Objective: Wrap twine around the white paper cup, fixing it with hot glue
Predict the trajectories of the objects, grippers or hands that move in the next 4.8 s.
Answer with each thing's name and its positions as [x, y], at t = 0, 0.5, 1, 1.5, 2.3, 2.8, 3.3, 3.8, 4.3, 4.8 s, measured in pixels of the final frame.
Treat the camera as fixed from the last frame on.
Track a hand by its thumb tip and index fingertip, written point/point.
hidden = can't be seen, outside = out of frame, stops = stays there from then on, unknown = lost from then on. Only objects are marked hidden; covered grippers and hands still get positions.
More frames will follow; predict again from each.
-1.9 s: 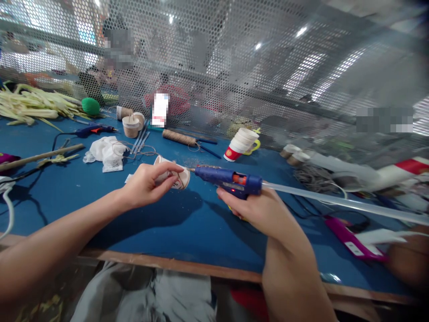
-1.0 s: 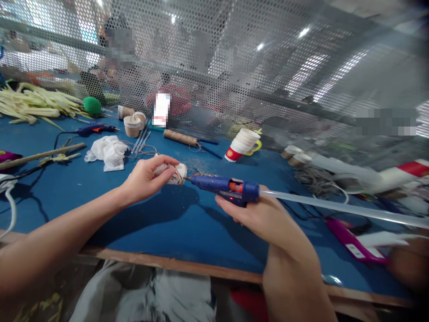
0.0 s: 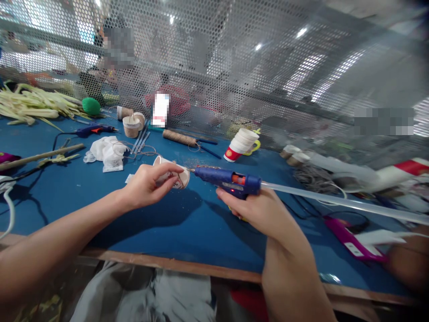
white paper cup: [172, 173] [173, 171] [171, 171] [172, 172] [177, 186] [179, 192] [178, 191] stops
blue hot glue gun: [231, 180] [233, 176] [231, 150] [214, 162] stops
strand of jute twine: [148, 151] [148, 151] [148, 151] [148, 151] [162, 165] [180, 164] [187, 164] [187, 167] [186, 169] [185, 171]
left hand: [174, 178]/[182, 172] [174, 177]/[181, 170] [172, 169]/[177, 166] [173, 177]/[181, 172] [179, 197]/[191, 194] [183, 189]/[188, 182] [184, 184]/[187, 179] stops
right hand: [217, 189]/[229, 202] [216, 187]/[225, 198] [221, 153]/[227, 159] [212, 160]/[213, 163] [181, 172]/[178, 180] [194, 164]/[194, 163] [199, 163]/[197, 156] [195, 166]/[193, 160] [192, 168]/[190, 164] [188, 172]/[187, 168]

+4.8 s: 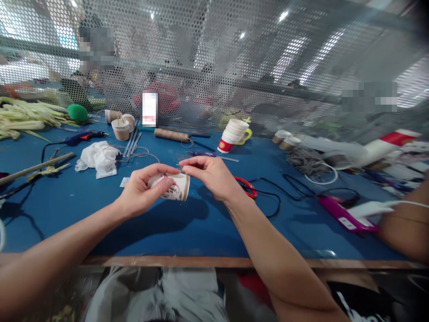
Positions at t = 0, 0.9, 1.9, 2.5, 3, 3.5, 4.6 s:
white paper cup: [171, 186] [168, 183] [164, 174] [165, 172] [171, 171] [167, 173] [177, 185]
strand of jute twine: [178, 168] [178, 169] [183, 166] [179, 174] [187, 169] [182, 170] [165, 165]
left hand: [175, 180]/[178, 176] [171, 171]/[173, 168] [166, 162]/[167, 160] [166, 165]/[169, 162] [171, 179]/[177, 167] [171, 169]/[173, 159] [178, 194]/[189, 184]
right hand: [181, 169]/[179, 165] [178, 171]/[175, 169] [186, 159]/[185, 164] [176, 177]/[181, 177] [186, 161]/[186, 168] [184, 165]/[186, 172] [173, 168]/[174, 169]

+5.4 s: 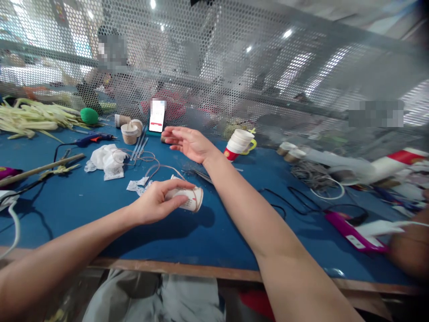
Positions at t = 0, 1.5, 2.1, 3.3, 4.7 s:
white paper cup: [185, 195] [172, 179] stops
blue hot glue gun: hidden [225, 177] [221, 183] [220, 185] [226, 183]
left hand: [187, 196]/[194, 188] [176, 174]/[175, 168] [175, 173]/[174, 169] [174, 173]/[174, 169] [174, 178]/[178, 170]
right hand: [170, 135]/[165, 135] [213, 188]/[219, 195] [212, 192]/[218, 200] [214, 193]/[221, 201] [218, 191]/[222, 200]

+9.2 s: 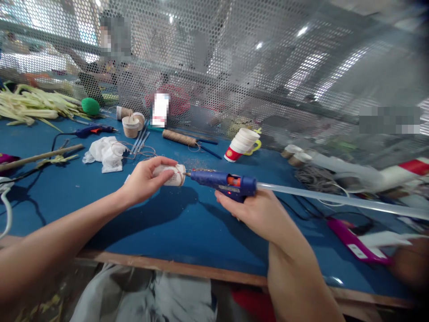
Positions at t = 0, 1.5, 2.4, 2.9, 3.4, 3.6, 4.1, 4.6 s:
white paper cup: [171, 174] [170, 172] [173, 172] [173, 173] [176, 177] [177, 185] [179, 191] [179, 192]
blue hot glue gun: [227, 182] [221, 186] [235, 167] [223, 162] stops
strand of jute twine: [147, 153] [147, 153] [147, 153] [147, 153] [147, 153] [166, 165] [177, 157] [183, 156]
left hand: [175, 171]/[176, 166] [173, 169]/[175, 164] [175, 179]/[182, 171] [175, 178]/[181, 170] [177, 185]/[185, 178] [178, 193]/[187, 189] [183, 190]/[188, 180] [185, 188]/[188, 181]
right hand: [218, 192]/[226, 205] [217, 193]/[220, 203] [220, 178]/[227, 190] [219, 161]/[221, 171] [195, 157]/[190, 168] [178, 174]/[178, 175] [191, 166]/[191, 161] [196, 164]/[195, 159]

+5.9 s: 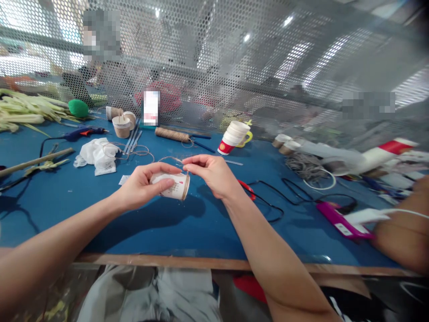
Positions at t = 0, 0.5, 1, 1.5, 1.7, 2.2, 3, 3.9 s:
white paper cup: [172, 185] [171, 185] [171, 184] [171, 183] [171, 184] [167, 178] [165, 173] [166, 172]
strand of jute twine: [172, 158] [175, 155] [176, 155] [175, 161] [175, 162] [179, 165] [177, 173] [179, 173]
left hand: [177, 181]/[179, 174] [176, 181]/[179, 174] [176, 181]/[179, 175] [175, 181]/[178, 175] [175, 181]/[178, 174] [173, 173]/[174, 167] [169, 171]/[171, 165] [169, 173]/[173, 166]
right hand: [184, 166]/[182, 163] [187, 162]/[185, 158] [188, 160]/[187, 156] [183, 168]/[181, 165] [183, 168]/[181, 166] [184, 165]/[182, 163] [179, 176]/[178, 179] [179, 174]/[180, 178]

